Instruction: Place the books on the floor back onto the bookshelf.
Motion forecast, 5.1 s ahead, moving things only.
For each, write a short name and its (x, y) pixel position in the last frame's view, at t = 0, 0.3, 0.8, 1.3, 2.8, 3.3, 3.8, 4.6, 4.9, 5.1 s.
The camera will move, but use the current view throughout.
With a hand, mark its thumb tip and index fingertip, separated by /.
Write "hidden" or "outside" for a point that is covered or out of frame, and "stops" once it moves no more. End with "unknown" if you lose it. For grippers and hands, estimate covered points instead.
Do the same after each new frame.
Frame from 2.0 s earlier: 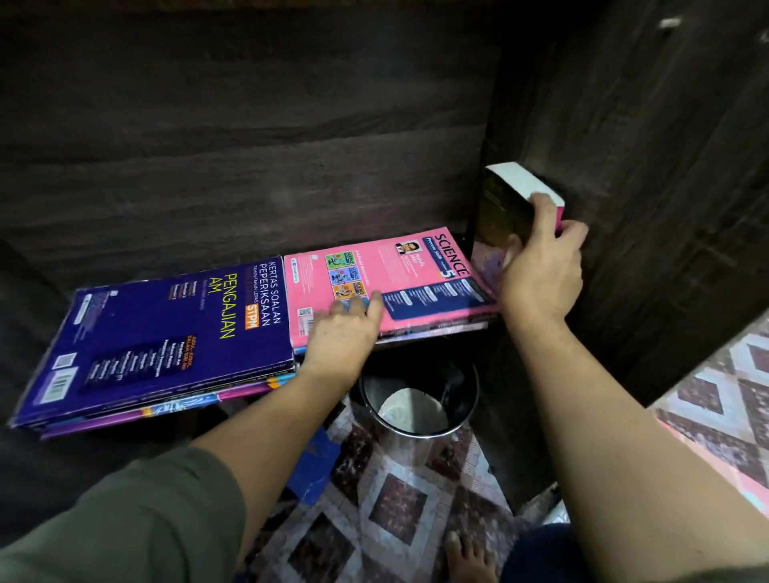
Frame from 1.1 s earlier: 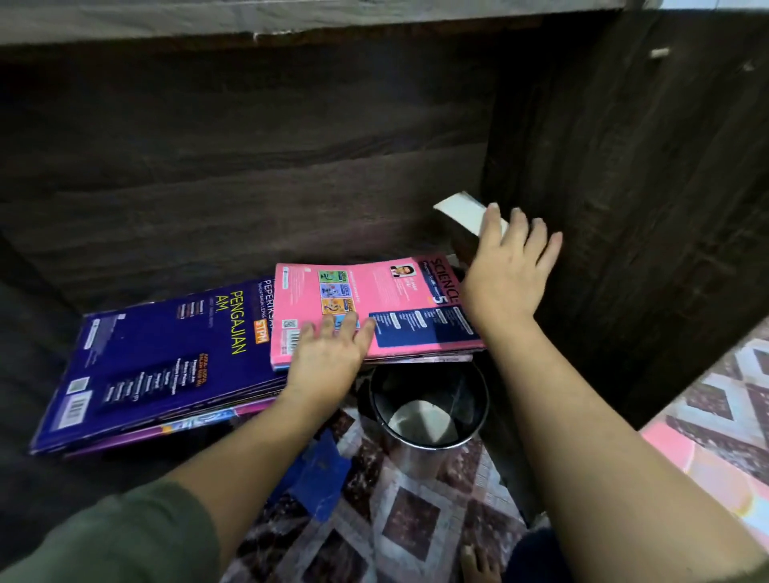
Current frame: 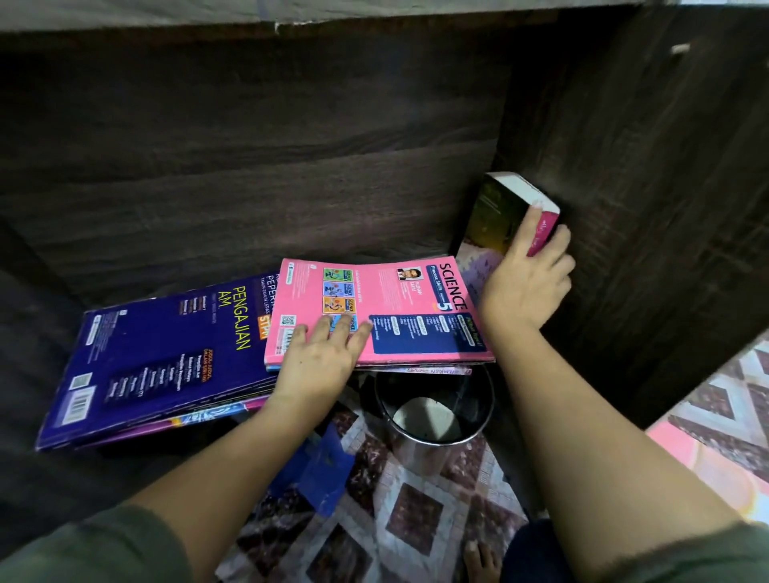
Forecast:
pink Science workbook: (375, 309) (365, 312) (362, 313) (377, 286) (333, 297) (316, 290) (147, 269) outside outside outside
black and blue Science workbook: hidden hidden hidden hidden hidden (293, 325) (293, 325) (293, 325) (293, 325) (320, 299)
dark purple Pengajian Am book: (166, 353) (166, 353) (184, 351) (220, 355) (188, 348) stops
bunch of purple and light blue booklets: (186, 420) (186, 420) (250, 403) (292, 394) stops
left hand: (336, 350)/(367, 306) (326, 363)/(328, 309) (234, 412)/(226, 341) (267, 431)/(274, 360) (356, 375)/(324, 299) (308, 349)/(315, 315) (177, 303)/(174, 232) outside (179, 349)/(105, 280) (286, 356)/(282, 310)
right hand: (512, 260)/(537, 204) (394, 339)/(391, 306) (385, 352)/(366, 308) (399, 327)/(391, 275) (378, 372)/(358, 288) (406, 344)/(383, 294) (302, 339)/(312, 291) (288, 372)/(262, 331) (352, 366)/(335, 303) (381, 334)/(350, 310)

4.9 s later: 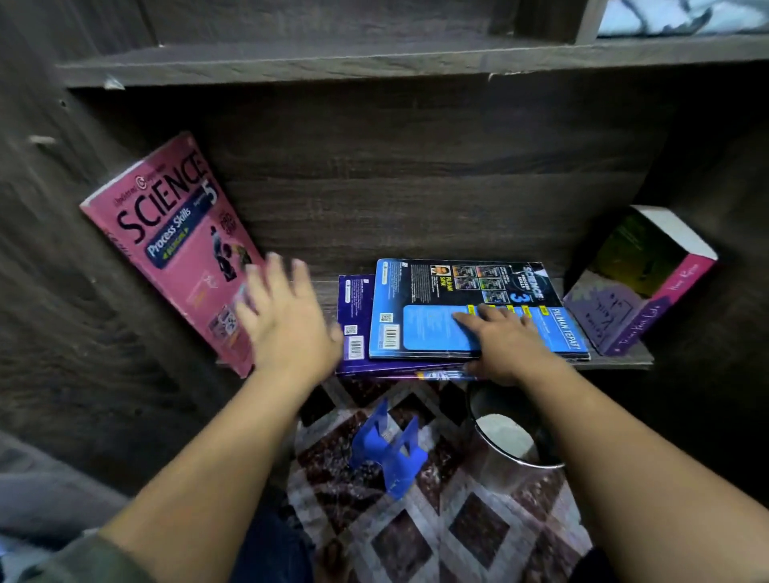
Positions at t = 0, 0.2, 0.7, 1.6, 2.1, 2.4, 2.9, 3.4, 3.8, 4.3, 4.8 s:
black and blue Science workbook: (473, 308) (481, 302) (446, 299) (240, 254) (207, 263) (154, 208) stops
teal Strategi workbook: hidden hidden (472, 303) (472, 303) (472, 303) (472, 303) (456, 306) (431, 311) (395, 279) (293, 229) (234, 269)
left hand: (335, 320)/(297, 257) (414, 344)/(414, 304) (393, 327)/(403, 315) (223, 252)/(140, 192) (214, 262)/(129, 197) (379, 326)/(378, 270) (426, 360)/(420, 314) (427, 354)/(398, 327) (359, 317)/(363, 293) (275, 247)/(249, 179) (212, 279)/(180, 223)
right hand: (462, 367)/(454, 307) (494, 343)/(467, 315) (525, 314)/(506, 299) (430, 364)/(421, 319) (431, 365)/(421, 319) (459, 365)/(457, 312) (472, 357)/(457, 320) (477, 348)/(450, 330) (471, 297)/(489, 242) (438, 365)/(419, 327) (441, 366)/(418, 326)

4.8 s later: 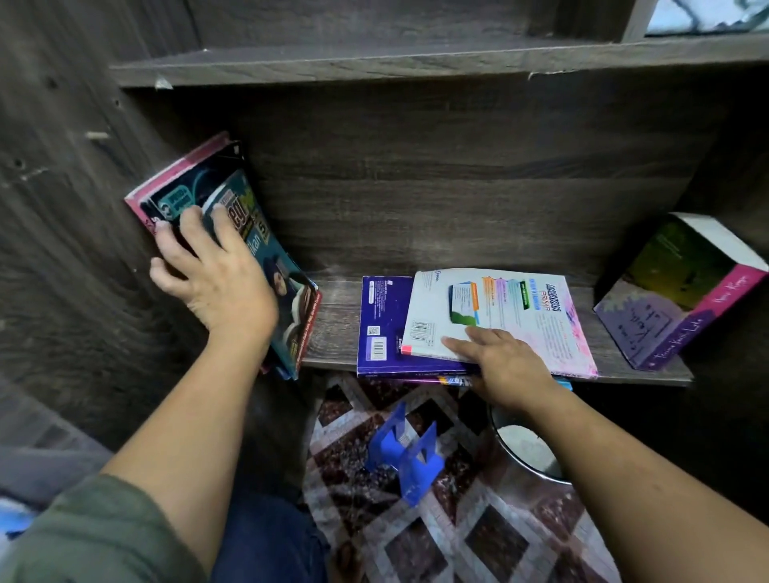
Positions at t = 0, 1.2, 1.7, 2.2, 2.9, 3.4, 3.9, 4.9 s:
teal Strategi workbook: (264, 264) (222, 293) (222, 293) (222, 293) (222, 293) (222, 293) (222, 293) hidden
white and pink Anjakan workbook: (496, 319) (413, 318) (334, 252) (282, 269) (258, 265) stops
dark purple Pengajian Am book: (382, 323) (382, 323) (382, 323) (382, 323) (382, 323) (451, 319) (445, 316) (319, 239)
left hand: (243, 273)/(217, 217) (414, 350)/(417, 317) (329, 258)/(293, 203) (256, 235)/(233, 214) (403, 320)/(401, 267) (438, 367)/(430, 338) (417, 369)/(419, 341) (310, 257)/(261, 178)
right hand: (465, 371)/(443, 329) (497, 332)/(477, 314) (472, 383)/(468, 329) (469, 372)/(463, 326) (480, 374)/(479, 326) (488, 381)/(491, 329) (496, 372)/(497, 326) (456, 385)/(452, 349)

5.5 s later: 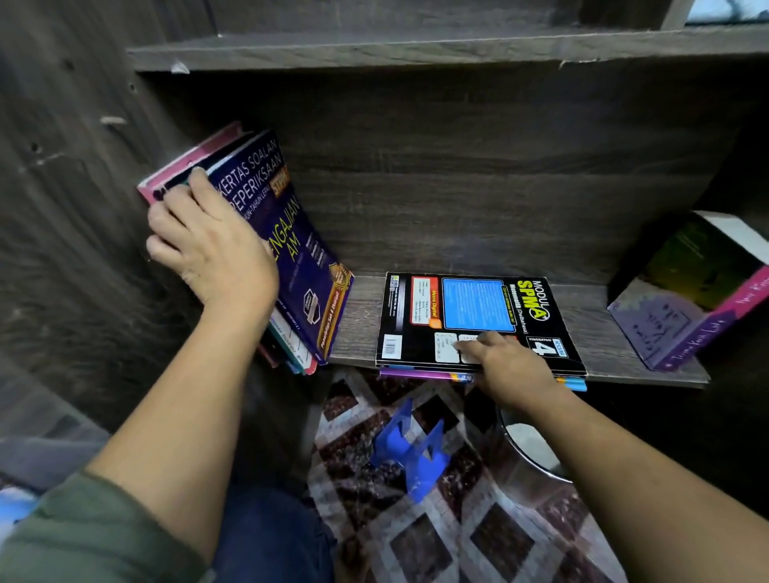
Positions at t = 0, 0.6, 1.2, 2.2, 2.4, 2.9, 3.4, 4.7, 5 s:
black Modul SPM book: (476, 320) (478, 304) (446, 267) (283, 237) (285, 239) (289, 238) (289, 238) (289, 238) hidden
bunch of purple and light blue booklets: (457, 376) (457, 376) (457, 376) (457, 376) (457, 376) (471, 304) (445, 294) (316, 210) (418, 314)
left hand: (240, 241)/(193, 183) (441, 342)/(440, 315) (421, 298)/(410, 277) (269, 250)/(196, 177) (269, 247)/(193, 176) (433, 328)/(441, 303) (435, 320)/(433, 291) (374, 275)/(311, 212) (666, 420)/(663, 344)
right hand: (476, 367)/(452, 336) (485, 335)/(482, 324) (487, 283)/(497, 216) (485, 376)/(467, 332) (486, 376)/(468, 333) (485, 335)/(473, 317) (503, 280)/(491, 259) (504, 353)/(505, 308) (725, 498)/(719, 449)

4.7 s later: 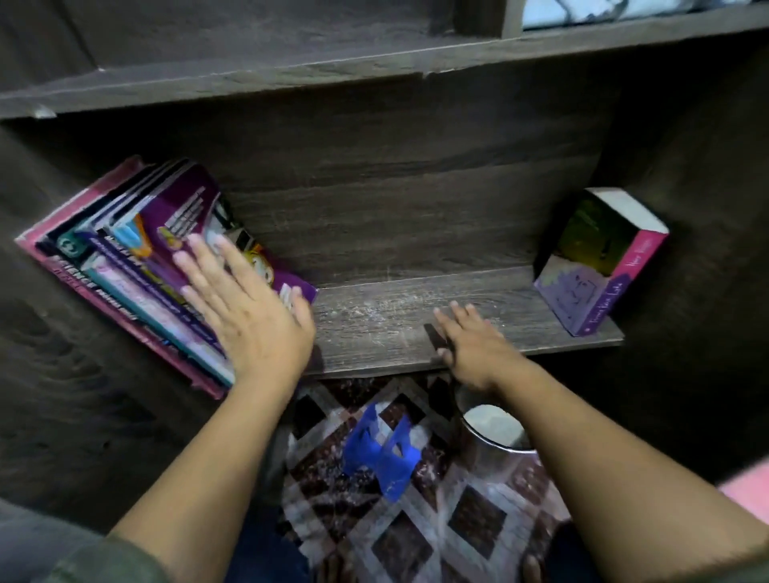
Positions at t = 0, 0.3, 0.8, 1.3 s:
bunch of purple and light blue booklets: (210, 240) (328, 326) hidden hidden
bunch of pink and green notebooks: (747, 490) (747, 490) (747, 490) outside
left hand: (294, 292)/(214, 241) (569, 384)/(560, 315) outside/(755, 524) (709, 497)/(690, 490)
right hand: (439, 345)/(436, 302) (634, 442)/(628, 399) outside outside

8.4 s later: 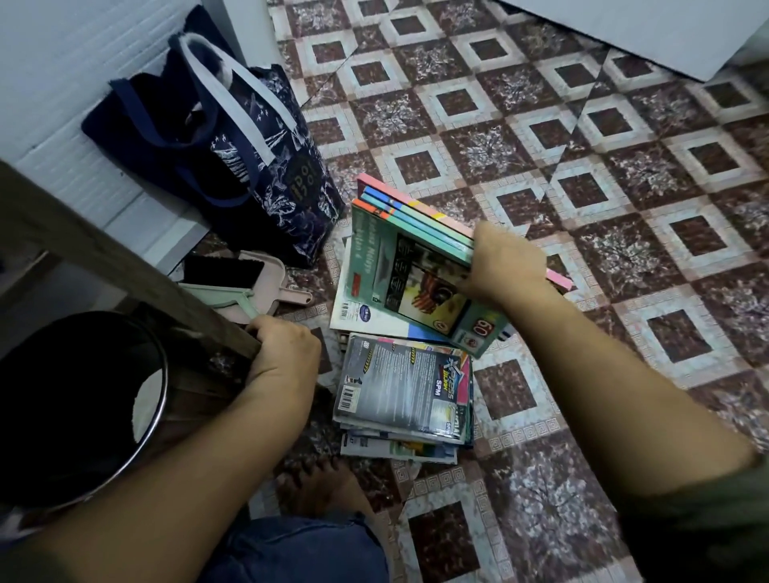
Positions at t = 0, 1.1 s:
bunch of pink and green notebooks: (433, 264) outside
left hand: (296, 337)/(303, 329) outside
right hand: (463, 275)/(480, 245) outside

